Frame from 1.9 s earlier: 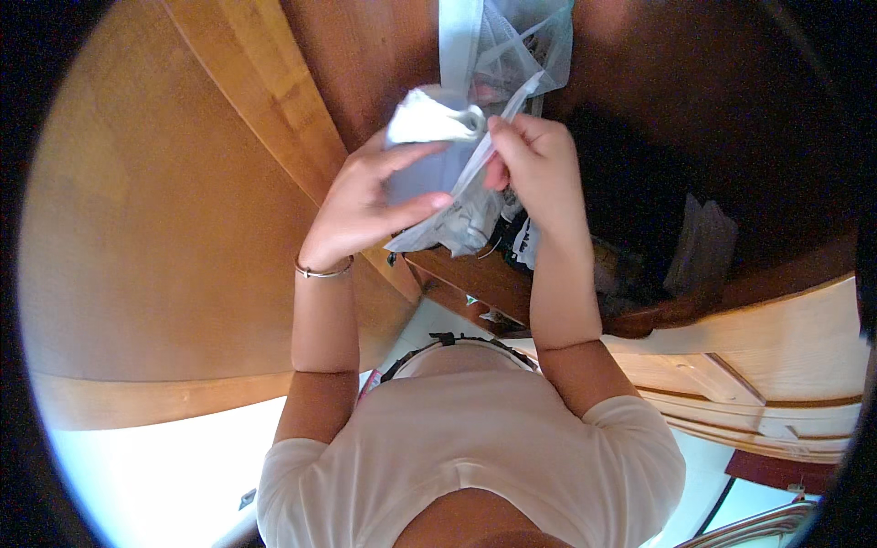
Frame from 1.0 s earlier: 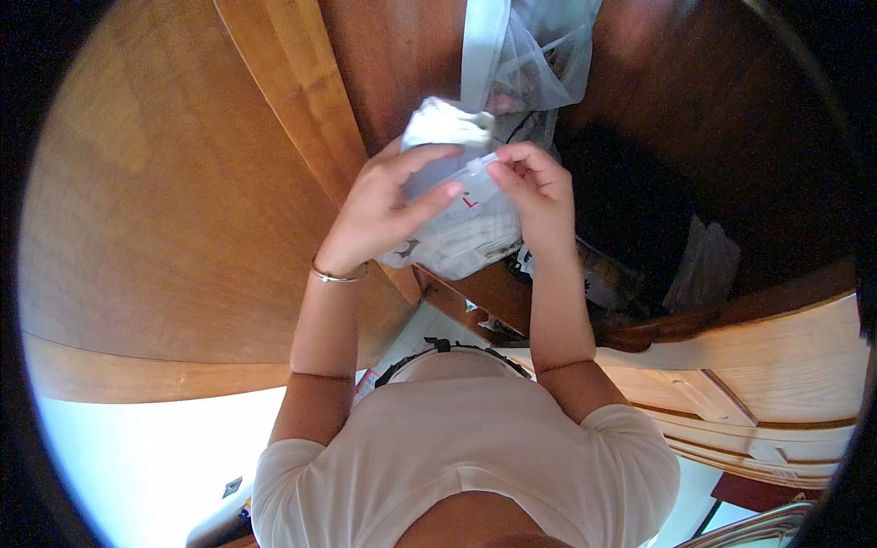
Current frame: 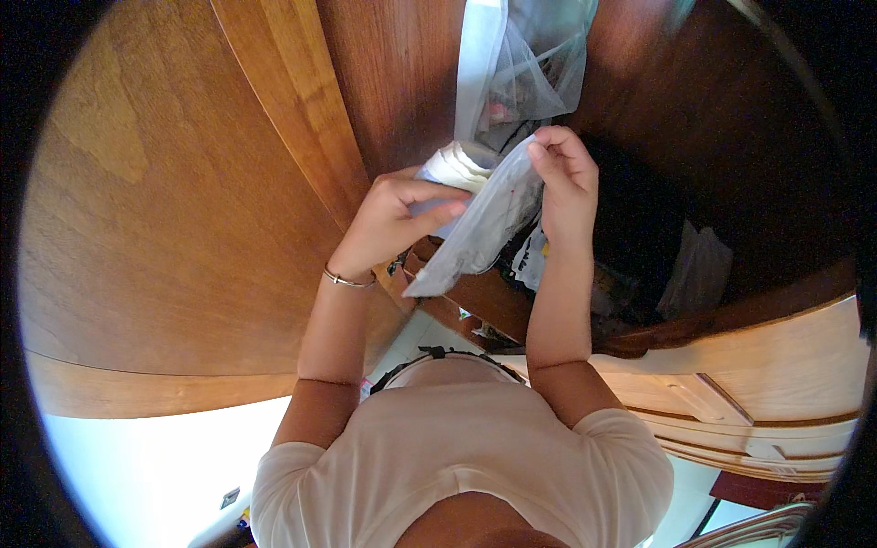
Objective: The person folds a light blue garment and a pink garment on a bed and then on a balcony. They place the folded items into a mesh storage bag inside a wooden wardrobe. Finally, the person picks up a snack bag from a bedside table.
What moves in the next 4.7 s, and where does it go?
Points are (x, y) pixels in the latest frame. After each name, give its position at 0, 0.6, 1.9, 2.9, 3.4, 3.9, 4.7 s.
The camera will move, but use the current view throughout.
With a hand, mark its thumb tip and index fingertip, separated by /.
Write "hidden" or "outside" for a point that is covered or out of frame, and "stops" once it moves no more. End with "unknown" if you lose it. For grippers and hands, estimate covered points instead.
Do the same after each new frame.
folded light blue garment: (449, 178) (444, 194) (429, 188) (412, 190) (415, 248) (415, 240) (409, 218)
translucent zip bag: (482, 219) (487, 236) (464, 243) (459, 258) (451, 243) (425, 256) (409, 245)
left hand: (460, 209)/(465, 197) (462, 229)/(466, 208) (441, 217)/(435, 214) (410, 184)/(406, 146) (401, 241)/(421, 224) (410, 225)/(423, 192) (409, 214)/(417, 181)
right hand: (529, 146)/(534, 138) (523, 153)/(526, 147) (492, 154)/(517, 156) (458, 203)/(472, 195) (450, 190)/(463, 181) (431, 214)/(435, 198) (418, 234)/(429, 213)

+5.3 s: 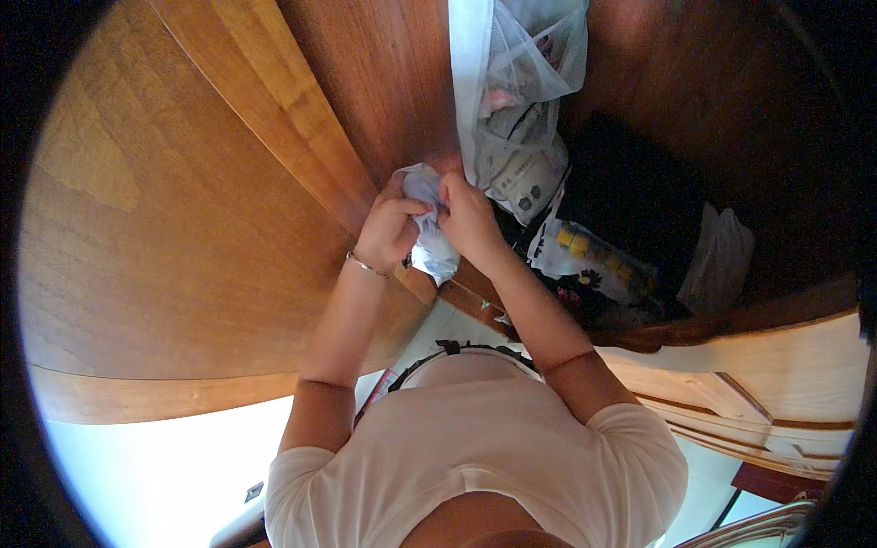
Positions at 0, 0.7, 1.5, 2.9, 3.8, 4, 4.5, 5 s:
folded light blue garment: (425, 205) (423, 253) (443, 198) (439, 184) hidden hidden hidden hidden
translucent zip bag: (432, 240) (430, 253) (450, 185) (439, 177) (545, 127) (512, 138) hidden hidden
left hand: (426, 205)/(430, 173) (421, 220)/(421, 200) (404, 181)/(393, 157) (384, 134)/(407, 137) (481, 169)/(479, 155) (487, 194)/(487, 185) (487, 210)/(493, 197) (458, 263)/(466, 240)
right hand: (441, 208)/(445, 193) (419, 229)/(427, 210) (469, 155)/(461, 138) (496, 174)/(520, 160) (547, 129)/(544, 120) (500, 135)/(496, 128) (461, 159)/(465, 155) (499, 152)/(505, 142)

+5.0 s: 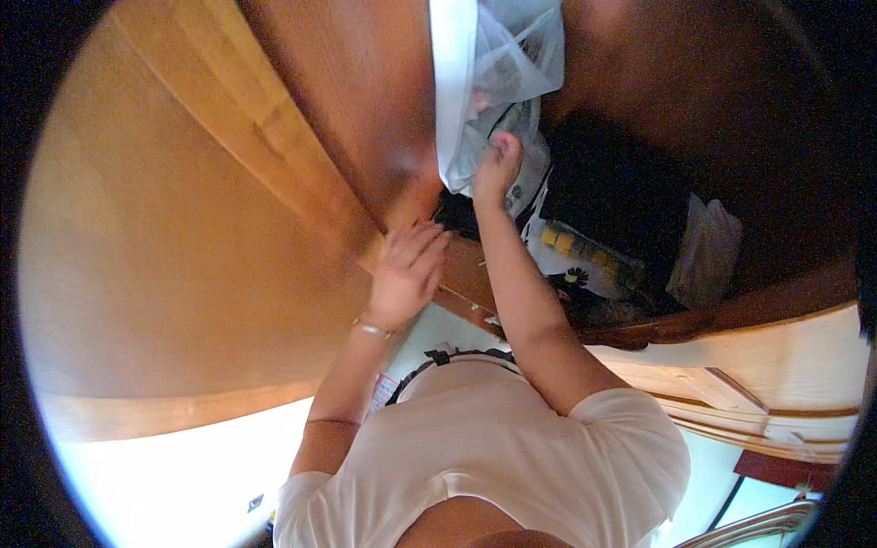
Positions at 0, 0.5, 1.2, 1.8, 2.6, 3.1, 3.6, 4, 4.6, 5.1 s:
wooden wardrobe door: (178, 240) (178, 240) (178, 240) (225, 257) (446, 249) (450, 220) (472, 253) stops
left hand: (434, 261)/(442, 237) (260, 402)/(228, 415) (235, 406)/(206, 408) (241, 378)/(235, 366) (535, 363)/(500, 350) (621, 321)/(542, 273) (525, 387)/(512, 368) (499, 524)/(488, 519) outside outside
right hand: (479, 148)/(484, 138) (431, 340)/(427, 326) outside outside (602, 513)/(605, 512) (611, 512)/(607, 509) (607, 504)/(600, 502) (586, 495)/(584, 494) (546, 498)/(544, 488) (434, 529)/(421, 519)

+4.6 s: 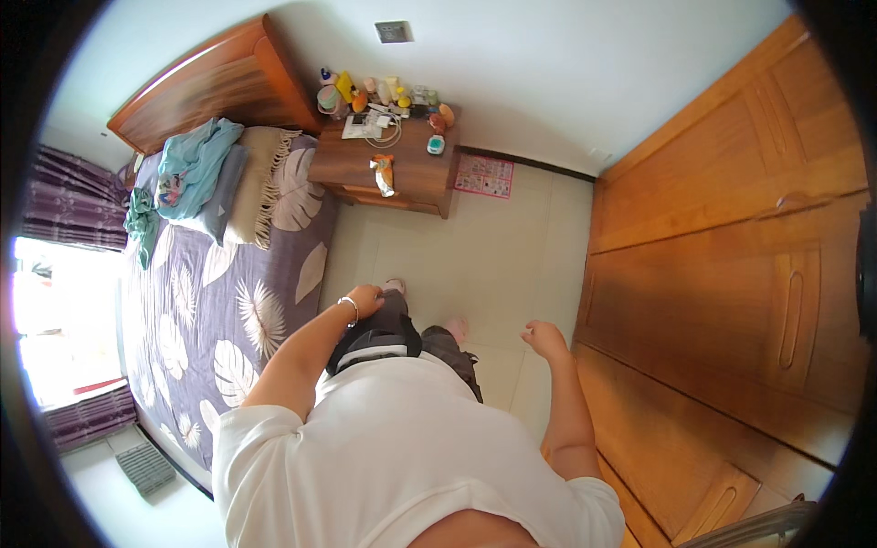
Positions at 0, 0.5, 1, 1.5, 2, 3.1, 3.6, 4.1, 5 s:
orange and silver snack bag: (382, 174) (382, 174) (382, 174) (382, 174) (382, 174) (374, 175) (278, 129) (214, 127) (204, 215)
left hand: (382, 300)/(379, 293) (339, 266)/(339, 266) (362, 266)/(363, 268) (382, 269)/(382, 270) (377, 243)/(378, 243) (381, 244)/(383, 244) (300, 132)/(290, 130) (249, 136)/(228, 129) (245, 190)/(218, 203)
right hand: (523, 332)/(528, 326) (442, 218)/(449, 200) (440, 135)/(455, 107) (445, 134)/(449, 109) (415, 149)/(413, 139) (381, 162)/(383, 163) (295, 112)/(296, 102) (241, 115)/(232, 97) (226, 177)/(210, 175)

